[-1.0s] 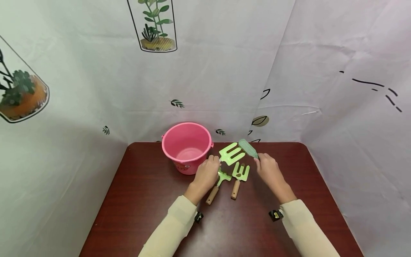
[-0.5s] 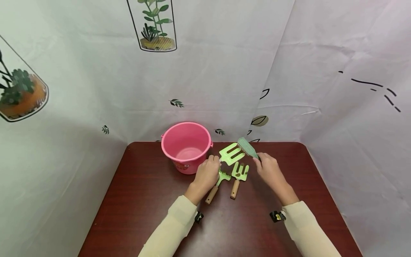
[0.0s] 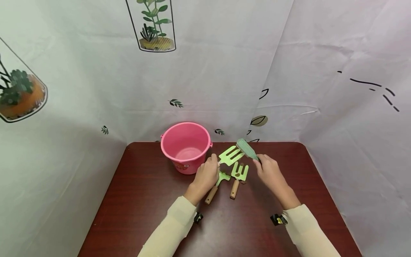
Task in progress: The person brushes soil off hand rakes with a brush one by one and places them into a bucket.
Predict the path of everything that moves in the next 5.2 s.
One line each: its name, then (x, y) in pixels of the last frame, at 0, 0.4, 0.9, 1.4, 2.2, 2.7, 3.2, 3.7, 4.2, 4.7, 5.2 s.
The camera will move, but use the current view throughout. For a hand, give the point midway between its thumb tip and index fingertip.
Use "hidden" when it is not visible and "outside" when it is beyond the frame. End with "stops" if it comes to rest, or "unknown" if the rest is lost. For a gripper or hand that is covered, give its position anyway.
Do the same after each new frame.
pale green scrub brush: (248, 150) (251, 150) (245, 153) (235, 158) (241, 156) (246, 152) (252, 149) (243, 153) (241, 156) (245, 153) (248, 151)
right hand: (254, 159) (256, 160) (250, 161) (239, 167) (246, 164) (251, 161) (256, 158) (247, 163) (246, 166) (250, 163) (253, 160)

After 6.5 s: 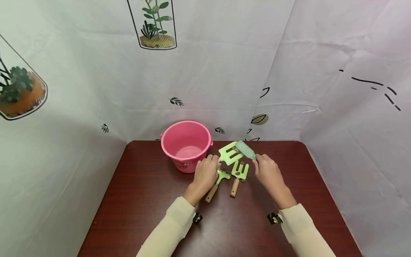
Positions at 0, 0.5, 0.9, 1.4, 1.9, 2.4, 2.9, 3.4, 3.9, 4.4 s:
pale green scrub brush: (248, 151) (255, 147) (244, 149) (238, 154) (245, 151) (253, 147) (247, 147) (247, 148) (253, 149) (256, 152)
green three-pronged garden fork with wooden handle: (222, 157) (223, 157) (223, 156) (223, 158) (223, 158) (222, 156) (223, 157) (220, 157) (209, 151) (191, 144)
left hand: (216, 164) (217, 163) (215, 163) (217, 164) (217, 164) (215, 164) (216, 165) (212, 164) (200, 157) (183, 151)
right hand: (254, 161) (260, 156) (250, 159) (243, 163) (250, 159) (257, 156) (251, 157) (252, 157) (258, 158) (262, 161)

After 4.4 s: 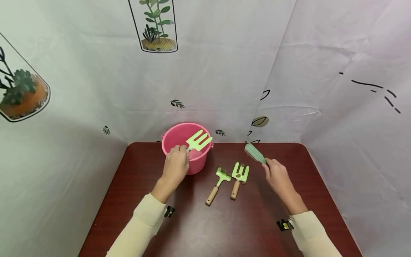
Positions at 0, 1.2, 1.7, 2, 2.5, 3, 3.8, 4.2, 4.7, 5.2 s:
pale green scrub brush: (256, 154) (263, 160) (263, 161) (264, 162) (263, 163) stops
green three-pronged garden fork with wooden handle: (191, 146) (188, 148) (191, 156) (190, 157) hidden hidden (185, 157) stops
left hand: (184, 153) (180, 152) (186, 155) (183, 155) (184, 155) (187, 146) (207, 158) (217, 178) (215, 189) (212, 196)
right hand: (263, 163) (269, 168) (269, 169) (270, 170) (270, 171) (271, 170) (271, 171) (270, 171) stops

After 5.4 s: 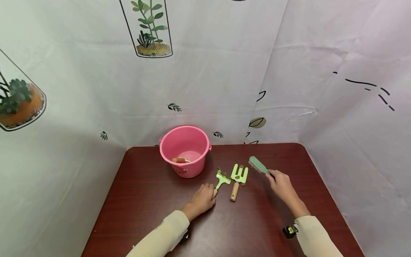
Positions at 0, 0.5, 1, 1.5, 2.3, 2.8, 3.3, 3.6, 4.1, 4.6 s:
pale green scrub brush: (260, 166) (260, 167) (258, 168) (258, 168) (250, 164) (243, 159) (236, 159) (238, 158) (245, 156) (245, 155)
small green claw rake with wooden handle: (218, 186) (219, 186) (218, 184) (217, 180) (219, 168) (220, 163) (222, 159) stops
left hand: (210, 199) (209, 195) (207, 192) (207, 187) (210, 173) (208, 169) stops
right hand: (267, 174) (266, 175) (266, 176) (265, 176) (255, 171) (248, 167) (243, 167) (245, 165) (251, 163) (251, 162)

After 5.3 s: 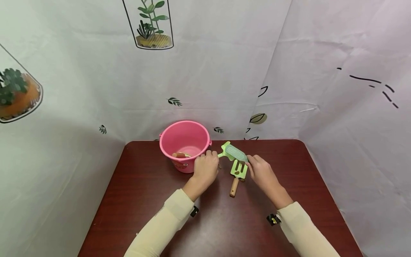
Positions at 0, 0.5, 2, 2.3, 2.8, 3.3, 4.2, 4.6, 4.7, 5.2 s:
pale green scrub brush: (238, 154) (239, 153) (248, 149) (249, 148) (237, 154) (237, 157) (241, 155) (235, 159) stops
right hand: (245, 161) (246, 160) (254, 157) (256, 157) (245, 162) (245, 165) (250, 162) (243, 167) stops

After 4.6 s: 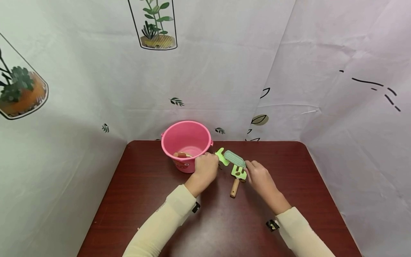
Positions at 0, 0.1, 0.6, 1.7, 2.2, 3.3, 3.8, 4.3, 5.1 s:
pale green scrub brush: (236, 160) (235, 161) (235, 162) (244, 152) (233, 158) (236, 156) (241, 152) (232, 158) (236, 156)
right hand: (244, 167) (242, 168) (243, 169) (251, 161) (242, 166) (246, 162) (249, 160) (239, 167) (244, 164)

